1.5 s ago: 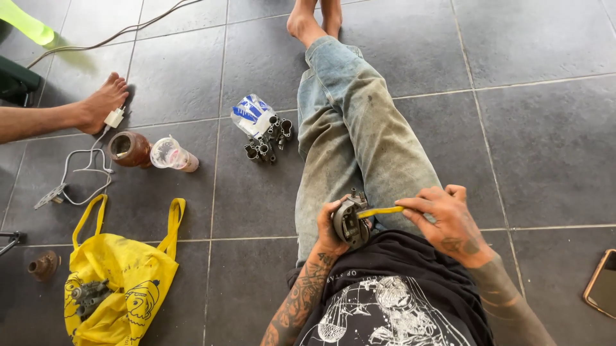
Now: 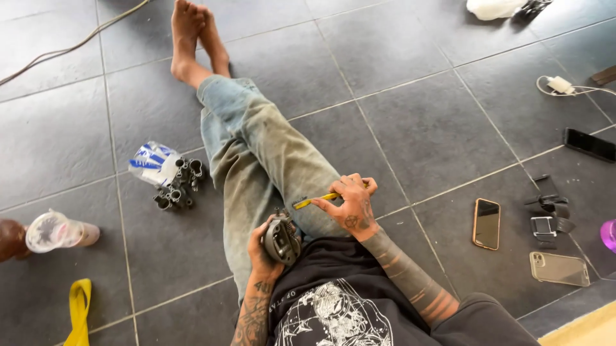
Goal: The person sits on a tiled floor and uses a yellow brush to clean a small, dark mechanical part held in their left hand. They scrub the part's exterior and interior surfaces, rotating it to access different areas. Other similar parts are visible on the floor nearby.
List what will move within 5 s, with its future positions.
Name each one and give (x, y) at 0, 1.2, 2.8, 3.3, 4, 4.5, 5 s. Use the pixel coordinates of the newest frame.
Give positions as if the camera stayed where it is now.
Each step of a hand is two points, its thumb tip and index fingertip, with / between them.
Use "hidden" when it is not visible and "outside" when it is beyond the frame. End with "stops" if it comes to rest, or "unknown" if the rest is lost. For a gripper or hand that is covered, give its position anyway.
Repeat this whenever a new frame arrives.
dark grey metal carburetor part: (282, 239) (282, 240) (298, 227) (302, 224) (290, 236) (291, 239) (285, 239)
yellow brush: (321, 198) (321, 205) (328, 198) (325, 201) (319, 207) (334, 189) (303, 191)
left hand: (263, 223)/(280, 213) (265, 222)/(280, 215) (282, 208)/(295, 211) (285, 204)/(294, 208) (303, 240)/(287, 218) (273, 221)/(287, 216) (266, 225)/(280, 214)
right hand: (311, 201)/(334, 199) (309, 212)/(326, 207) (328, 198)/(338, 192) unknown

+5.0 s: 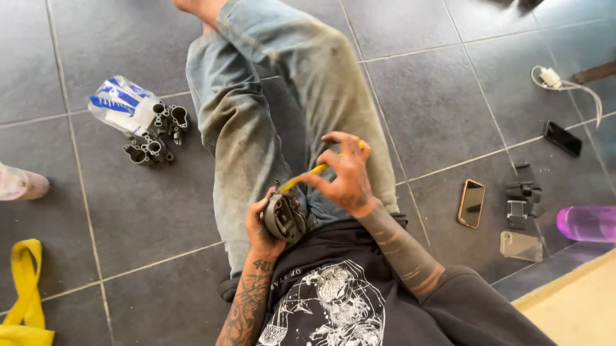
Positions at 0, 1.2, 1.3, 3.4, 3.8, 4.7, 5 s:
dark grey metal carburetor part: (284, 217) (314, 189) (321, 183) (335, 199) (334, 196) (328, 199) (327, 199)
yellow brush: (320, 169) (341, 143) (355, 147) (361, 167) (359, 169) stops
left hand: (263, 200)/(278, 189) (299, 169)/(310, 166) (307, 163)/(319, 160) (327, 170)/(338, 182) (326, 168)/(329, 176) (325, 173)/(326, 172) (320, 176)/(323, 175)
right hand: (297, 178)/(323, 169) (335, 148)/(344, 145) (348, 151)/(354, 149) (354, 165)/(368, 164) stops

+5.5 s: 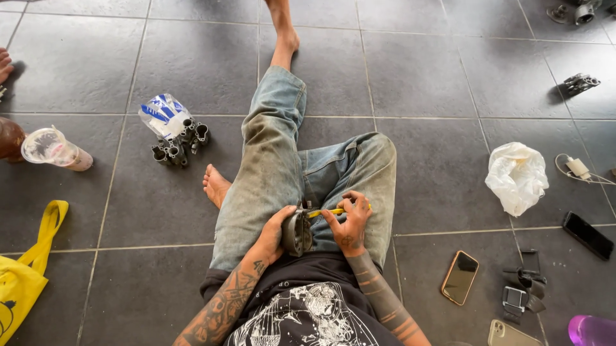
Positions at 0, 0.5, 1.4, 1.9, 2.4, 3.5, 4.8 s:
dark grey metal carburetor part: (297, 232) (300, 226) (300, 215) (293, 221) (281, 224) stops
yellow brush: (331, 211) (332, 210) (337, 201) (320, 214) (300, 206) (323, 208) (301, 246)
left hand: (296, 207)/(300, 210) (298, 204)/(303, 207) (301, 192)/(308, 195) (291, 199)/(297, 198) (274, 202)/(282, 201) (278, 199)/(290, 198) (286, 226)/(286, 201)
right hand: (321, 210)/(340, 214) (321, 209)/(340, 214) (327, 200)/(343, 204) (301, 222)/(324, 214) (282, 212)/(306, 207) (308, 210)/(328, 209) (313, 255)/(304, 242)

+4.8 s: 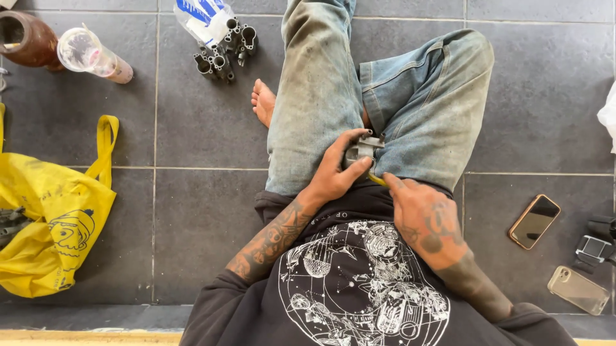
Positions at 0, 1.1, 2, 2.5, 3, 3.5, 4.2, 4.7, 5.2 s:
dark grey metal carburetor part: (362, 154) (329, 144) (326, 143) (330, 144) (332, 145) (332, 148) (332, 145) (335, 145) (341, 146)
yellow brush: (380, 181) (343, 181) (397, 188) (413, 183) (364, 182) (362, 184) (352, 181) (346, 170) (347, 167)
left hand: (369, 158)/(368, 128) (309, 128)/(329, 111) (305, 128)/(327, 108) (311, 127)/(327, 112) (318, 133)/(335, 117) (317, 139)/(340, 117) (314, 129)/(340, 113) (317, 128)/(342, 113) (329, 132)/(349, 116)
right hand: (395, 192)/(383, 177) (360, 195)/(344, 183) (373, 201)/(369, 180) (405, 212)/(415, 173) (379, 211)/(372, 178) (382, 209)/(370, 184) (372, 205)/(359, 180) (361, 195)/(350, 166) (363, 193)/(352, 166)

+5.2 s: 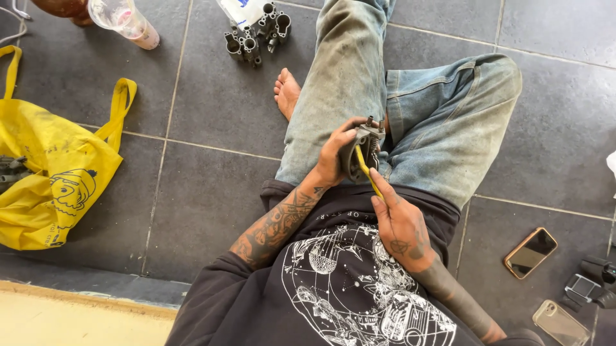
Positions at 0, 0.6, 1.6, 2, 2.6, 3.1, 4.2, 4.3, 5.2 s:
dark grey metal carburetor part: (362, 150) (358, 146) (344, 144) (344, 146) (362, 154) (360, 157) (350, 143) (349, 139) (351, 143)
yellow brush: (367, 171) (367, 177) (380, 185) (367, 197) (376, 177) (390, 187) (372, 175) (376, 179) (351, 158)
left hand: (354, 134)/(375, 121) (350, 128)/(369, 121) (328, 121)/(346, 113) (328, 126)/(350, 116) (359, 140)/(374, 133) (351, 140)/(374, 133) (336, 117)/(362, 118) (328, 112)/(355, 113) (333, 116)/(357, 115)
right hand: (378, 199)/(372, 171) (381, 205)/(371, 178) (403, 213)/(386, 185) (390, 216)/(367, 195) (381, 188)/(370, 165) (410, 211)/(394, 183) (390, 201)/(378, 175) (393, 205)/(384, 181) (366, 176)/(354, 152)

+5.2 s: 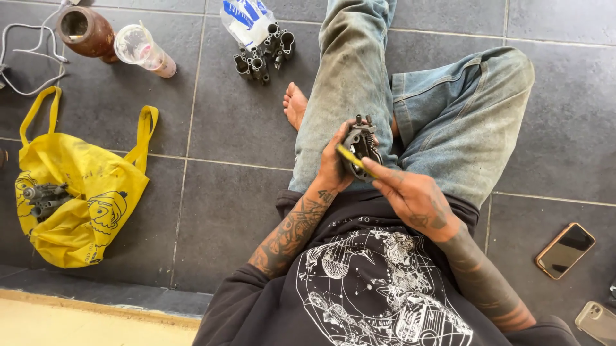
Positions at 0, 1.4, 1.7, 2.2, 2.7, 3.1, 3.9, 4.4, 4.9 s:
dark grey metal carburetor part: (360, 148) (375, 154) (375, 159) (381, 161) (386, 166) (388, 166) (395, 171) (393, 176) (400, 182)
yellow brush: (358, 162) (407, 155) (396, 146) (437, 162) (432, 164) (418, 157) (422, 156) (418, 175) (437, 194)
left hand: (340, 124)/(364, 120) (380, 156)/(368, 117) (382, 161)/(373, 117) (388, 170)/(380, 122) (398, 179)/(381, 118) (398, 185)/(383, 117) (402, 191)/(400, 127) (402, 197)/(397, 126) (405, 201)/(415, 146)
right hand: (375, 179)/(360, 156) (414, 180)/(409, 152) (403, 165)/(397, 140) (449, 179)/(447, 160) (456, 180)/(444, 163) (439, 170)/(429, 155) (438, 172)/(433, 157) (440, 191)/(432, 176) (456, 210)/(448, 194)

